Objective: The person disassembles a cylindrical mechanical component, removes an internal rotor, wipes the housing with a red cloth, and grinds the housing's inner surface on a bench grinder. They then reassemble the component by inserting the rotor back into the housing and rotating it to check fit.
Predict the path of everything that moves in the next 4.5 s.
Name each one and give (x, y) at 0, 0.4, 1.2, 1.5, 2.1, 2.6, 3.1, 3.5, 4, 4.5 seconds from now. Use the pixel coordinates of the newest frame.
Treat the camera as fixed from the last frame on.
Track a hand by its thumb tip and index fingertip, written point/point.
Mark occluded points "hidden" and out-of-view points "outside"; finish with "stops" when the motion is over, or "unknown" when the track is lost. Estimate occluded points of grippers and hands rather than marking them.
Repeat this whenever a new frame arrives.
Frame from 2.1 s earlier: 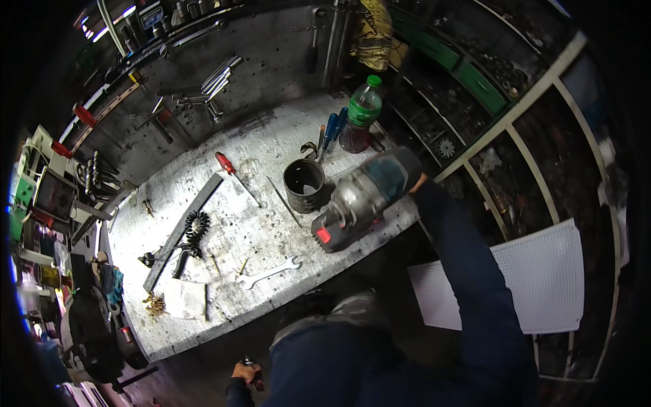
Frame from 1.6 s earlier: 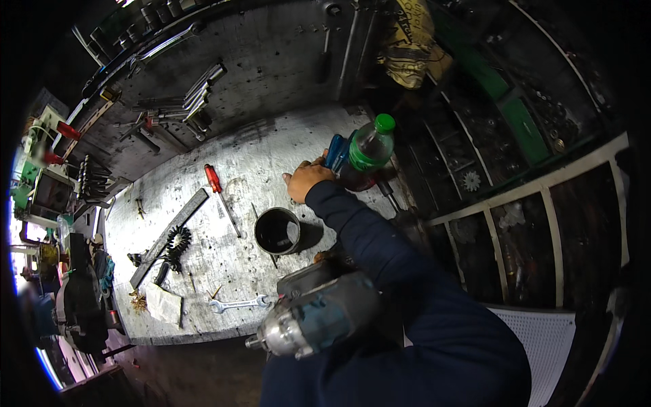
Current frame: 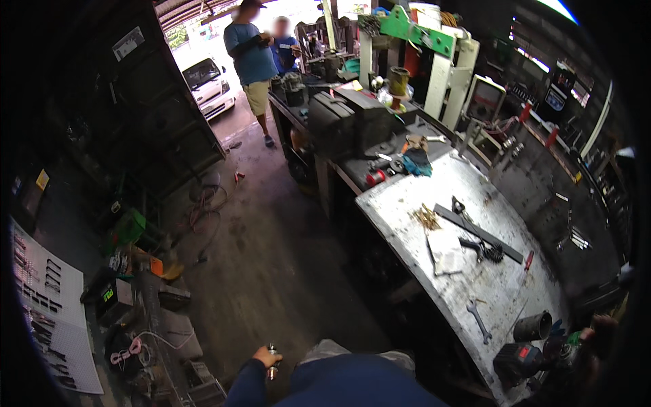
steel armature rotor with copper commutator: (273, 362) (244, 300) (212, 190) (265, 127) (303, 122) (304, 124) (303, 122) (302, 122) (299, 122) (305, 117)
thin metal scraper blade: hidden hidden (263, 129) (276, 115) (291, 104) stops
left hand: (282, 357)/(269, 354) (249, 357)/(244, 361) (219, 189)/(215, 187) (270, 126)/(270, 125) (313, 116)/(311, 111) (312, 119)/(319, 112) (312, 116)/(315, 112) stops
right hand: (583, 337)/(592, 305) (343, 213)/(338, 224) (268, 142)/(270, 142) (282, 129)/(284, 130) (294, 117)/(298, 118) stops

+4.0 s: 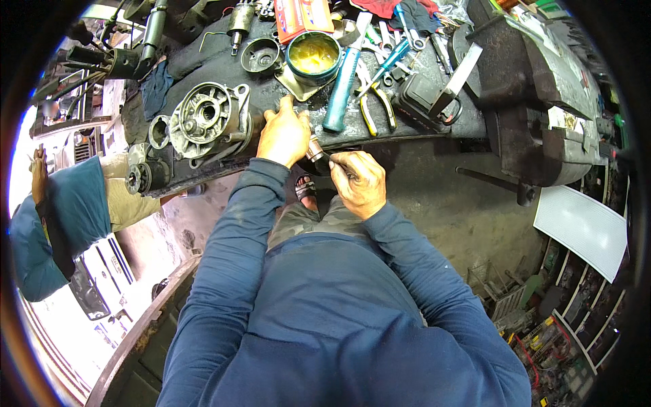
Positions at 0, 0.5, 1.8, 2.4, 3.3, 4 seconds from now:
steel armature rotor with copper commutator: (309, 140) (303, 123) (303, 125) (301, 125) stops
thin metal scraper blade: (339, 165) (334, 149) (343, 155) (343, 156) (337, 148) (343, 149)
left hand: (304, 114)/(287, 100) (313, 116)/(290, 99) (306, 123)/(283, 105) (306, 125)/(282, 104) (307, 130)/(280, 107) (306, 128)/(275, 113)
right hand: (331, 163)/(332, 157) (329, 153)/(329, 147) (332, 153)/(333, 147) (331, 155)/(332, 150) (331, 151)/(331, 144) (334, 150)/(334, 144)

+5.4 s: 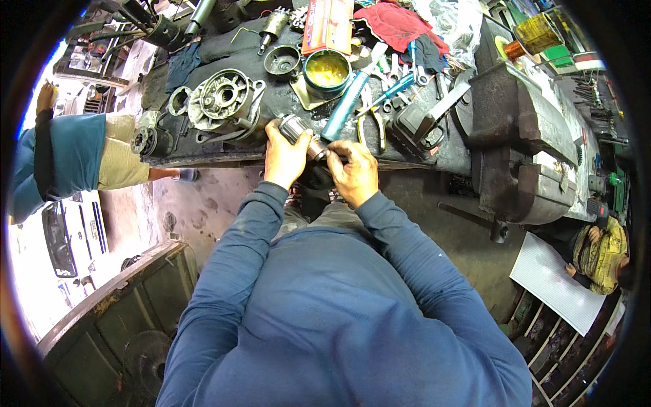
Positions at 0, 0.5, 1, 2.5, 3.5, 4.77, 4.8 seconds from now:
steel armature rotor with copper commutator: (296, 131) (296, 131) (295, 132) (235, 104) (155, 118) (100, 143) (91, 146)
thin metal scraper blade: (336, 155) (327, 148) (330, 161) (268, 151) (197, 206) (149, 226) (147, 231)
left hand: (307, 133)/(277, 120) (306, 135)/(282, 116) (309, 134)/(282, 119) (234, 116)/(217, 85) (132, 111)/(152, 92) (63, 163)/(111, 101) (57, 171)/(102, 103)
right hand: (329, 156)/(331, 151) (323, 152)/(325, 147) (323, 157)/(326, 151) (284, 166)/(270, 158) (192, 186)/(172, 188) (169, 236)/(135, 235) (169, 244)/(132, 242)

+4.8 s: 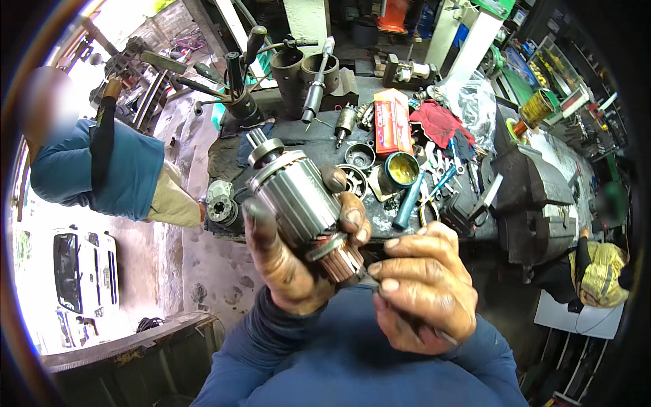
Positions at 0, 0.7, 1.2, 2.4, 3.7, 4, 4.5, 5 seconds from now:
steel armature rotor with copper commutator: (298, 200) (319, 192) (318, 197) (344, 215) (281, 173) (284, 172) (336, 161) (433, 144)
thin metal scraper blade: (369, 281) (388, 247) (382, 253) (450, 159) hidden hidden hidden hidden
left hand: (219, 207)/(312, 163) (276, 181)/(324, 148) (266, 191)/(326, 159) (362, 212)/(354, 182) (251, 146)/(269, 147) (254, 147)/(271, 145) (290, 136)/(325, 127) (302, 231)/(308, 196)
right hand: (372, 293)/(382, 285) (388, 271)/(396, 254) (389, 278)/(391, 262) (438, 156)/(444, 151) (312, 201)/(321, 173) (303, 186)/(316, 190) (332, 198)/(342, 140) (450, 149)/(453, 130)

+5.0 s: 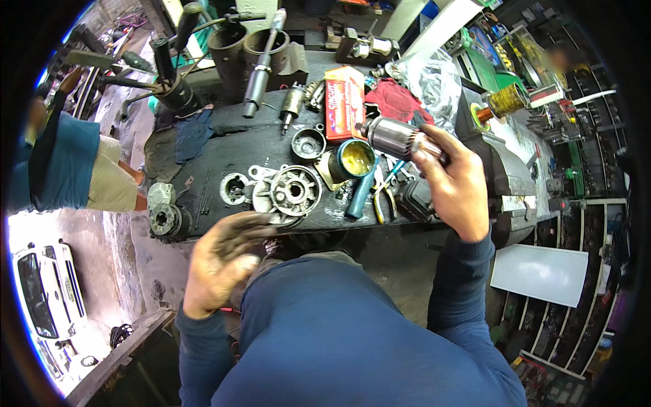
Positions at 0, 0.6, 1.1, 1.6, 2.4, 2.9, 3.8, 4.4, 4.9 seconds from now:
steel armature rotor with copper commutator: (395, 138) (359, 157) (392, 172) (319, 185) (303, 185) stops
dark cylindrical motor housing: (170, 221) (170, 221) (170, 221) (170, 221) (170, 221) (170, 221) (165, 222) (167, 225) (188, 263)
left hand: (256, 263)/(257, 214) (213, 254)/(211, 235) (224, 228)/(214, 209) (252, 231)/(240, 203) (254, 230)/(243, 199) (256, 231)/(245, 195) (186, 232)/(144, 216) (185, 229)/(163, 217) (154, 271)/(171, 247)
right hand: (417, 152)/(421, 130) (374, 160)/(374, 147) (416, 187)/(415, 153) (342, 195)/(331, 162) (329, 189)/(305, 162) (320, 194)/(302, 167) (363, 254)/(371, 215) (353, 242)/(355, 210) (338, 262)/(327, 236)

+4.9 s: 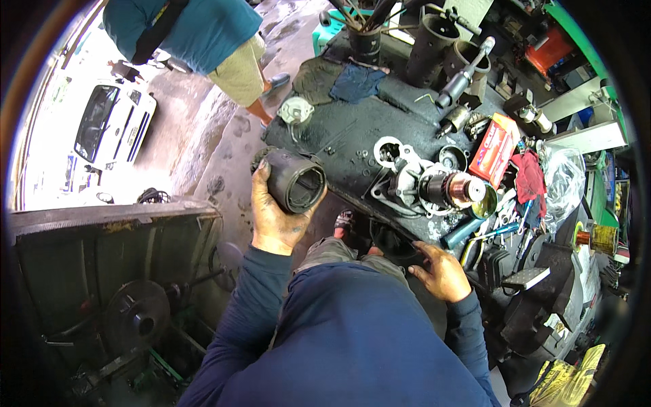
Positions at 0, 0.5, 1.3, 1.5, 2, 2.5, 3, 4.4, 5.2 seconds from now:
dark cylindrical motor housing: (293, 181) (277, 215) (279, 243) (268, 243) (215, 254) (225, 271) (227, 283) (242, 289) (235, 287)
red cloth: (529, 178) (529, 178) (575, 153) (610, 178) (224, 273) (224, 253) (261, 285) (276, 308) (234, 273)
left hand: (259, 165)/(287, 157) (248, 204)/(278, 194) (242, 238)/(264, 222) (237, 235)/(254, 222) (227, 261)/(229, 243) (207, 274)/(215, 250) (200, 284)/(212, 272) (207, 289)/(219, 277) (210, 288)/(229, 261)
right hand: (412, 272)/(418, 244) (502, 229)/(509, 214) (583, 137)/(583, 132) (605, 170)/(601, 153) (209, 260)/(211, 241) (207, 255)/(204, 224) (268, 295)/(246, 285) (247, 263)/(232, 269) (225, 293)/(220, 270)

